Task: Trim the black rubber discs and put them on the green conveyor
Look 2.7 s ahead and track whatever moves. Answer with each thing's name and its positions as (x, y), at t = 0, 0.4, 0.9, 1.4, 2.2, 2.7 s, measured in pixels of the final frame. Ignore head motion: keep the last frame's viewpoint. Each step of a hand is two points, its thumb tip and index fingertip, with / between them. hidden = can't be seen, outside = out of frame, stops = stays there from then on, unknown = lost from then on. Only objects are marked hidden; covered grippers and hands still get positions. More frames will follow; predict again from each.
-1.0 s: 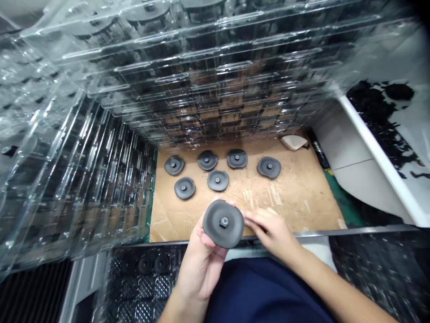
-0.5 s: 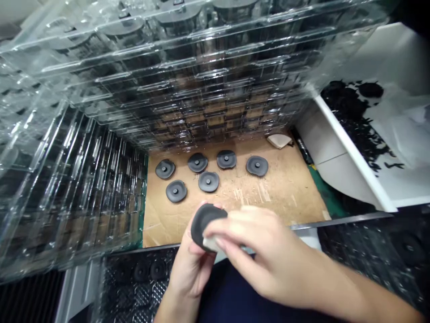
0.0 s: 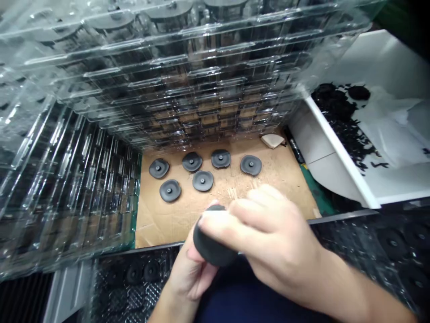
black rubber disc: (205, 231) (212, 240) (217, 238) (214, 231) (209, 220) (216, 244)
white wedge-shaped sponge: (210, 215) (236, 211) hidden hidden (232, 195) (231, 195)
right hand: (236, 223)/(212, 228) (242, 202)/(232, 199) (227, 226)/(205, 235) (214, 226)/(194, 239) (239, 206)/(226, 208) (225, 251)/(214, 243)

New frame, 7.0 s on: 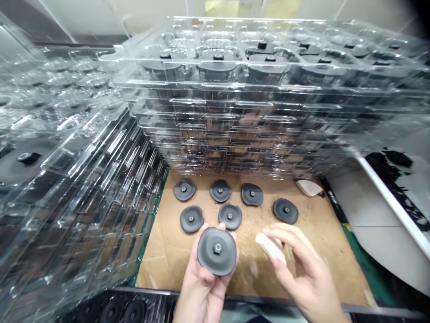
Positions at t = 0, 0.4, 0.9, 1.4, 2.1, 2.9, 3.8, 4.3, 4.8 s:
black rubber disc: (217, 250) (230, 270) (238, 287) (262, 303) (267, 297) (249, 262) (263, 275) (296, 320) (287, 313)
white wedge-shaped sponge: (270, 248) (255, 296) (272, 289) (276, 256) (305, 317) (304, 268) outside outside outside
left hand: (203, 275)/(205, 230) (226, 288)/(213, 240) (227, 295)/(223, 246) outside/(244, 256) (267, 313)/(250, 249) (243, 270)/(232, 229) (287, 315)/(261, 256) outside/(277, 265) unknown
right hand: (265, 257)/(259, 239) (260, 281)/(246, 267) (272, 285)/(254, 271) (295, 301)/(270, 287) (308, 311)/(286, 292) (308, 275)/(288, 267) (296, 322)/(264, 299) outside outside

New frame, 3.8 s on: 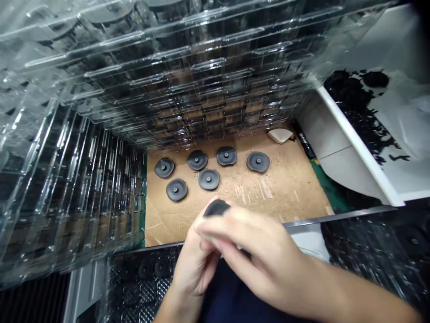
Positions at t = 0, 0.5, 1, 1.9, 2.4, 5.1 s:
black rubber disc: (216, 210) (235, 230) (232, 228) (227, 226) (220, 218) hidden
white wedge-shaped sponge: (207, 238) (257, 227) (214, 238) (216, 199) (220, 243) hidden
left hand: (225, 228)/(221, 199) (234, 234)/(230, 201) unknown
right hand: (221, 228)/(200, 221) (260, 232)/(241, 231) (243, 226)/(224, 230) (227, 209)/(209, 206) (228, 228)/(206, 225) (236, 203)/(217, 212)

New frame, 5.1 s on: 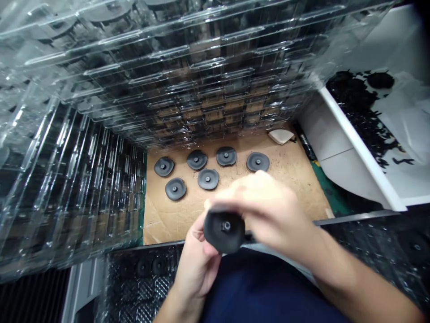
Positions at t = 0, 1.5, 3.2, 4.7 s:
black rubber disc: hidden (223, 242) (216, 228) (246, 256)
white wedge-shaped sponge: hidden (229, 197) (268, 219) (239, 199)
right hand: (232, 206)/(213, 213) (240, 198)/(221, 202) (265, 212)/(256, 203) (247, 204)/(233, 206)

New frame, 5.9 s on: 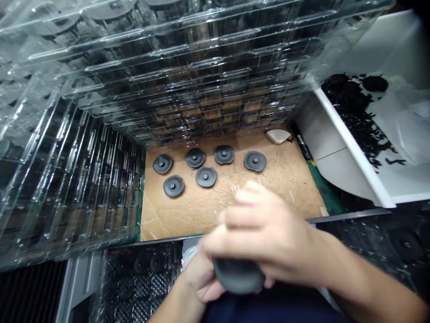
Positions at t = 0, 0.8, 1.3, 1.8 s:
black rubber disc: (239, 272) (222, 211) (223, 228) hidden
white wedge-shaped sponge: hidden (203, 234) (246, 241) (205, 265)
left hand: (226, 234)/(241, 233) (221, 236)/(224, 216) (226, 245)/(218, 200) unknown
right hand: (228, 230)/(213, 240) (235, 234)/(213, 225) (246, 239)/(229, 241) (221, 247)/(207, 254)

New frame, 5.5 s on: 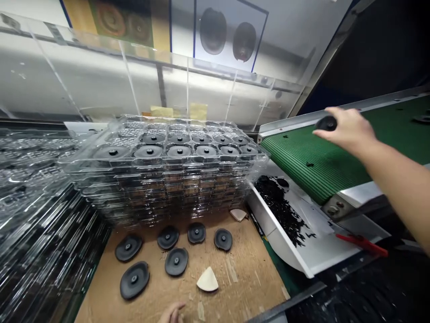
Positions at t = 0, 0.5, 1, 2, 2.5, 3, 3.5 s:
black rubber disc: (327, 125) (279, 211) outside (167, 314) (181, 315) (199, 310) (196, 299)
white wedge-shaped sponge: (208, 280) (208, 280) (208, 280) outside (204, 291) (214, 276) (219, 318)

